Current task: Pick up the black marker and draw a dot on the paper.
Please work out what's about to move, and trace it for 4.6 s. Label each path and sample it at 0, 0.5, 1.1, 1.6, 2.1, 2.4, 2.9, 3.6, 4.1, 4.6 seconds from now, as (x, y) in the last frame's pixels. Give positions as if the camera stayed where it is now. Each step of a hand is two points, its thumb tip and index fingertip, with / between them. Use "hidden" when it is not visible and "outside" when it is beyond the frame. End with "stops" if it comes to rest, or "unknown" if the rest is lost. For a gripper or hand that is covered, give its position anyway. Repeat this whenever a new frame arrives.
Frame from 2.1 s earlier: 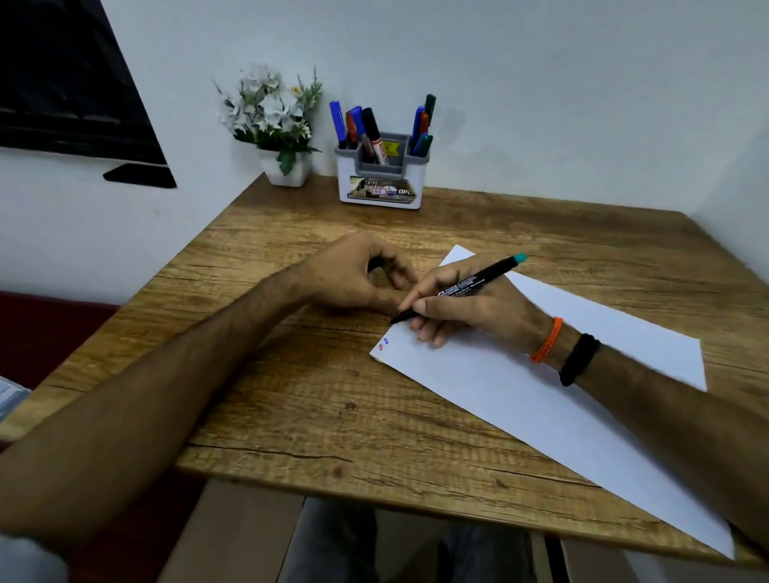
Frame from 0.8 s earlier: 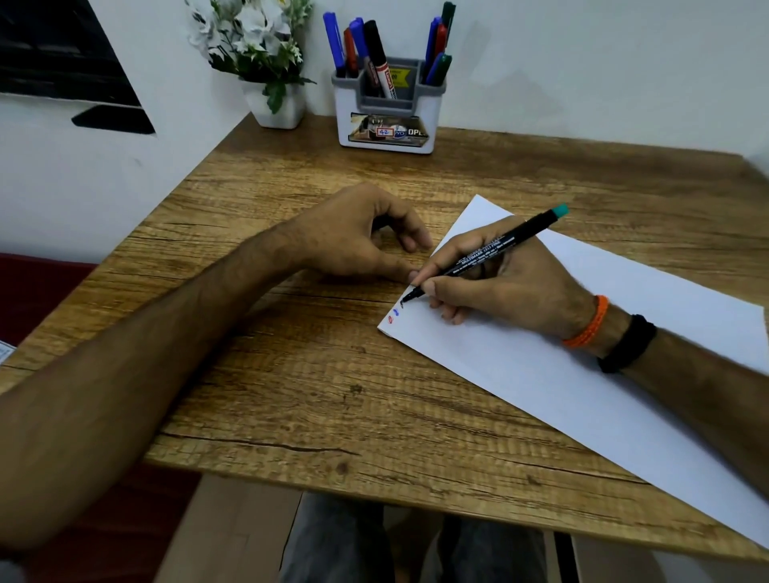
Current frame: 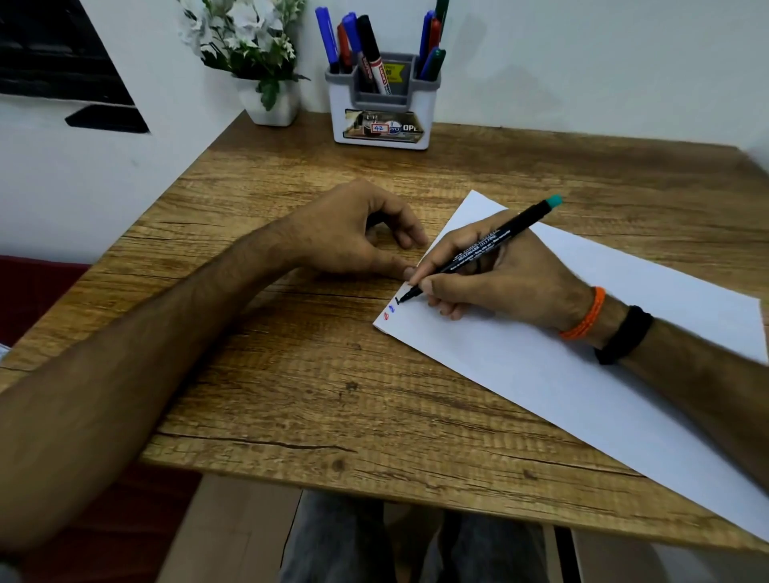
black marker: (482, 246) (483, 245) (524, 199) (517, 180) (501, 185) (507, 181) (459, 200) (451, 193) (381, 61) outside
black marker cap: (375, 218) (375, 218) (370, 202) (390, 183) (389, 179) (386, 177) (396, 187) (389, 175) outside outside
left hand: (415, 271)/(424, 242) (416, 271)/(427, 241) (395, 218)/(404, 185) (403, 201)/(408, 171) (407, 196)/(415, 171) (402, 192)/(410, 168) (419, 202)/(424, 180) (410, 193)/(404, 162) (371, 11)/outside outside
right hand: (422, 284)/(415, 277) (423, 280)/(416, 275) (492, 195)/(446, 198) (504, 173)/(481, 172) (510, 175)/(479, 174) (517, 172)/(486, 170) (478, 201)/(466, 191) (457, 203)/(451, 192) (425, 115)/(439, 131) (409, 116)/(414, 81)

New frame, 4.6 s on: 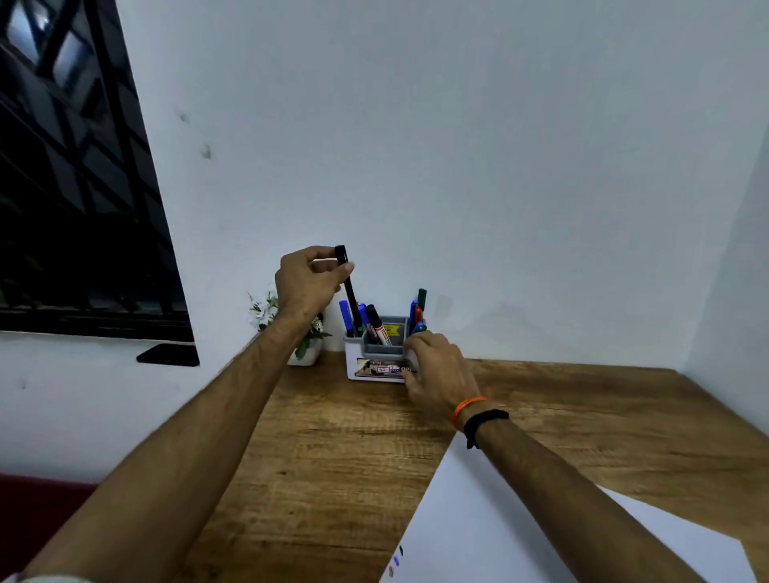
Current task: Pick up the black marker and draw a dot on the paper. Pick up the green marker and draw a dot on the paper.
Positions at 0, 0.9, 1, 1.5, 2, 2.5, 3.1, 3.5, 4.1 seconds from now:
black marker: (350, 291) (350, 318) stops
black marker cap: (342, 257) (348, 307) stops
green marker: (419, 331) (419, 331) (419, 331) (418, 328) (418, 305) (442, 343) (469, 403) (470, 411) (470, 415)
green marker cap: (419, 330) (419, 330) (419, 330) (418, 327) (414, 287) (405, 348) (417, 412) (423, 424) (385, 433)
left hand: (351, 263)/(338, 253) (354, 312)/(349, 286) (361, 307)/(355, 285) (435, 332)/(421, 317) (417, 280)/(417, 268) (388, 350)/(390, 346) (448, 415)/(450, 421) (456, 424)/(453, 436) (440, 463)/(425, 430)
right hand: (402, 370)/(405, 344) (403, 369)/(404, 341) (406, 367)/(408, 345) (426, 373)/(434, 351) (422, 370)/(432, 353) (438, 335)/(426, 341) (455, 399)/(450, 412) (452, 408)/(458, 438) (486, 413)/(452, 416)

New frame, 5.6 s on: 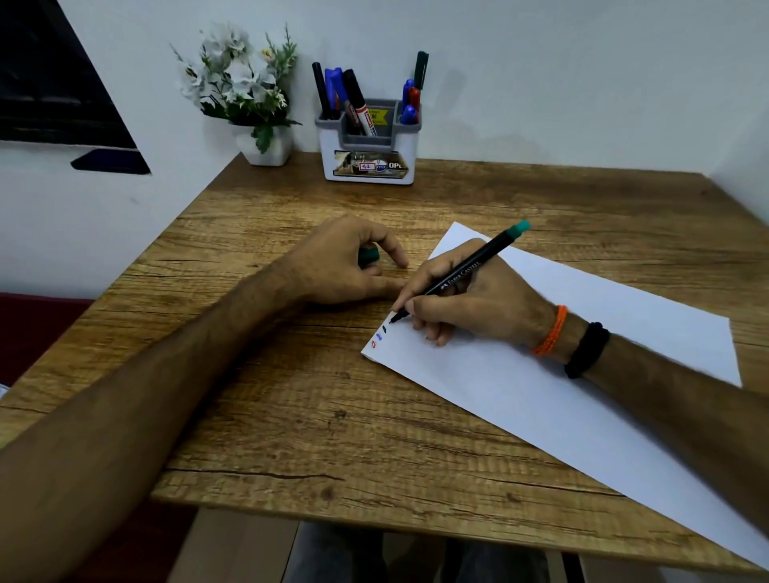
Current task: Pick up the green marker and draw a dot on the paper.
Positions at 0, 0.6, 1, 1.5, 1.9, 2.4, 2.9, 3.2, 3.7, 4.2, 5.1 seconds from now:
green marker: (464, 269) (462, 271) (461, 269) (462, 267) (461, 269) (460, 269) (483, 240) (506, 220) (491, 226) (479, 228) (439, 228)
green marker cap: (369, 255) (369, 254) (369, 254) (369, 254) (368, 256) (368, 254) (363, 247) (369, 233) (392, 235) (393, 238) (395, 209)
left hand: (408, 284)/(406, 262) (408, 284)/(406, 262) (404, 284)/(407, 263) (407, 284)/(407, 263) (405, 285)/(406, 263) (405, 285)/(406, 263) (396, 272)/(404, 247) (386, 241)/(397, 228) (396, 248)/(403, 229) (405, 251)/(409, 232) (378, 200)/(390, 181)
right hand: (408, 300)/(397, 303) (407, 302)/(394, 304) (407, 301)/(396, 301) (409, 299)/(398, 301) (411, 302)/(397, 304) (408, 301)/(397, 302) (421, 262)/(413, 250) (446, 228)/(446, 221) (480, 219)/(438, 223) (461, 222)/(458, 222) (453, 221)/(469, 254)

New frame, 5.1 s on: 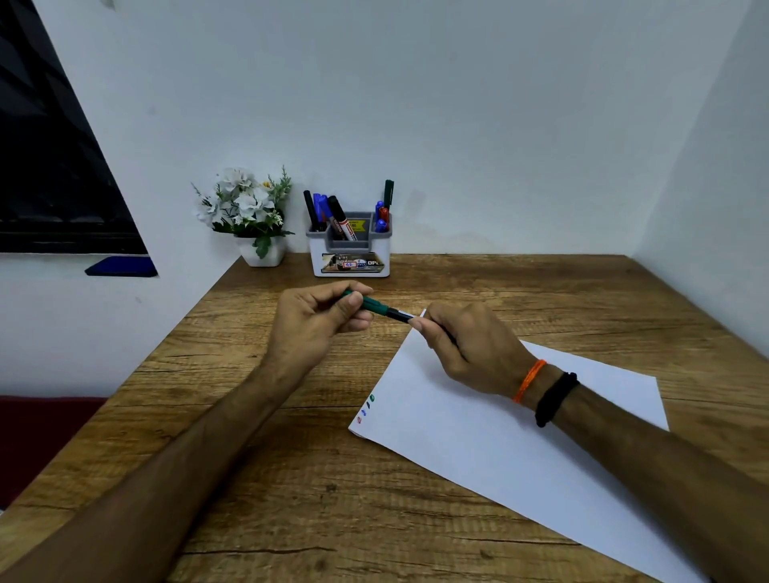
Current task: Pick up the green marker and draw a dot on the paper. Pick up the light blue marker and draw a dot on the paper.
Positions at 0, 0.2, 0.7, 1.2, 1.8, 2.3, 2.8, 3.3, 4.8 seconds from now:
green marker: (406, 319) (404, 324) (381, 297) (308, 194) (315, 206) (314, 210) stops
green marker cap: (371, 304) (372, 310) (345, 269) (296, 155) (312, 197) stops
light blue marker: (379, 208) (379, 208) (379, 208) (379, 208) (379, 208) (379, 208) (381, 205) (368, 187) (446, 315)
light blue marker cap: (379, 207) (379, 207) (379, 207) (379, 207) (379, 207) (379, 207) (381, 204) (358, 162) (397, 334)
left hand: (358, 298)/(366, 283) (360, 305)/(367, 294) (357, 280)/(360, 271) (305, 163)/(296, 159) (322, 210)/(307, 203) (341, 191)/(332, 172) (395, 227)/(374, 214) (364, 148)/(355, 147) (439, 321)/(446, 328)
right hand: (417, 313)/(433, 337) (418, 320)/(434, 342) (392, 301)/(399, 331) (351, 255)/(361, 236) (362, 277)/(362, 243) (375, 266)/(376, 241) (384, 278)/(386, 252) (375, 283)/(383, 253) (432, 303)/(439, 319)

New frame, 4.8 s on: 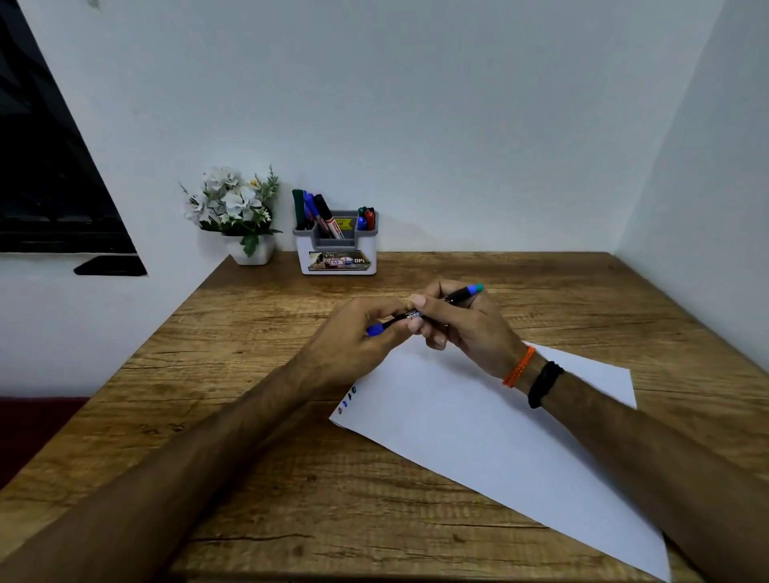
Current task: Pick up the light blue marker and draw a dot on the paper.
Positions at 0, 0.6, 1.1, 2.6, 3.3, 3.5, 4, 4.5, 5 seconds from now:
light blue marker: (427, 310) (424, 322) (422, 335) (415, 337) (414, 336) (414, 336) (425, 321) (424, 309) (417, 313)
light blue marker cap: (379, 328) (331, 331) (332, 335) (333, 335) (332, 335) (332, 335) (332, 336) (337, 319) (339, 321)
left hand: (419, 315)/(427, 323) (367, 355)/(370, 337) (368, 359)/(370, 338) (369, 359)/(371, 339) (369, 359)/(371, 338) (369, 359)/(371, 338) (372, 360)/(370, 339) (353, 324)/(358, 316) (356, 326)/(365, 318)
right hand: (412, 298)/(420, 314) (381, 337)/(382, 344) (377, 364)/(368, 364) (370, 368)/(363, 366) (371, 367)/(364, 366) (371, 368)/(364, 366) (377, 346)/(368, 343) (398, 304)/(384, 305) (408, 310)/(381, 311)

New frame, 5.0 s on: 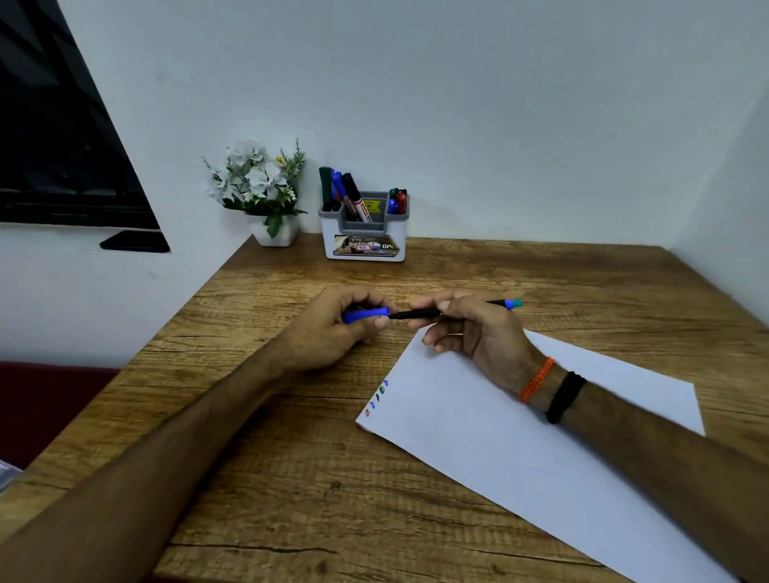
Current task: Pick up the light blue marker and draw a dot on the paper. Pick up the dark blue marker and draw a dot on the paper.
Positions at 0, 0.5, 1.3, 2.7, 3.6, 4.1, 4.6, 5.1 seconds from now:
light blue marker: (454, 310) (425, 310) (416, 309) (329, 177) stops
light blue marker cap: (367, 314) (375, 316) (379, 308) (321, 149) (326, 174) stops
dark blue marker: (393, 206) (393, 206) (393, 206) (393, 206) (393, 206) (394, 180) (387, 183) (461, 268)
left hand: (384, 319)/(395, 311) (394, 328)/(393, 305) (375, 276)/(377, 301) (341, 152)/(315, 142) (404, 207)/(390, 185) (400, 178)/(389, 169) (352, 170)/(344, 167) (432, 291)/(431, 296)
right hand: (444, 306)/(413, 305) (426, 303)/(416, 306) (435, 283)/(456, 311) (383, 246)/(385, 222) (399, 254)/(402, 240) (398, 274)/(407, 263) (384, 234)/(393, 240) (438, 268)/(435, 291)

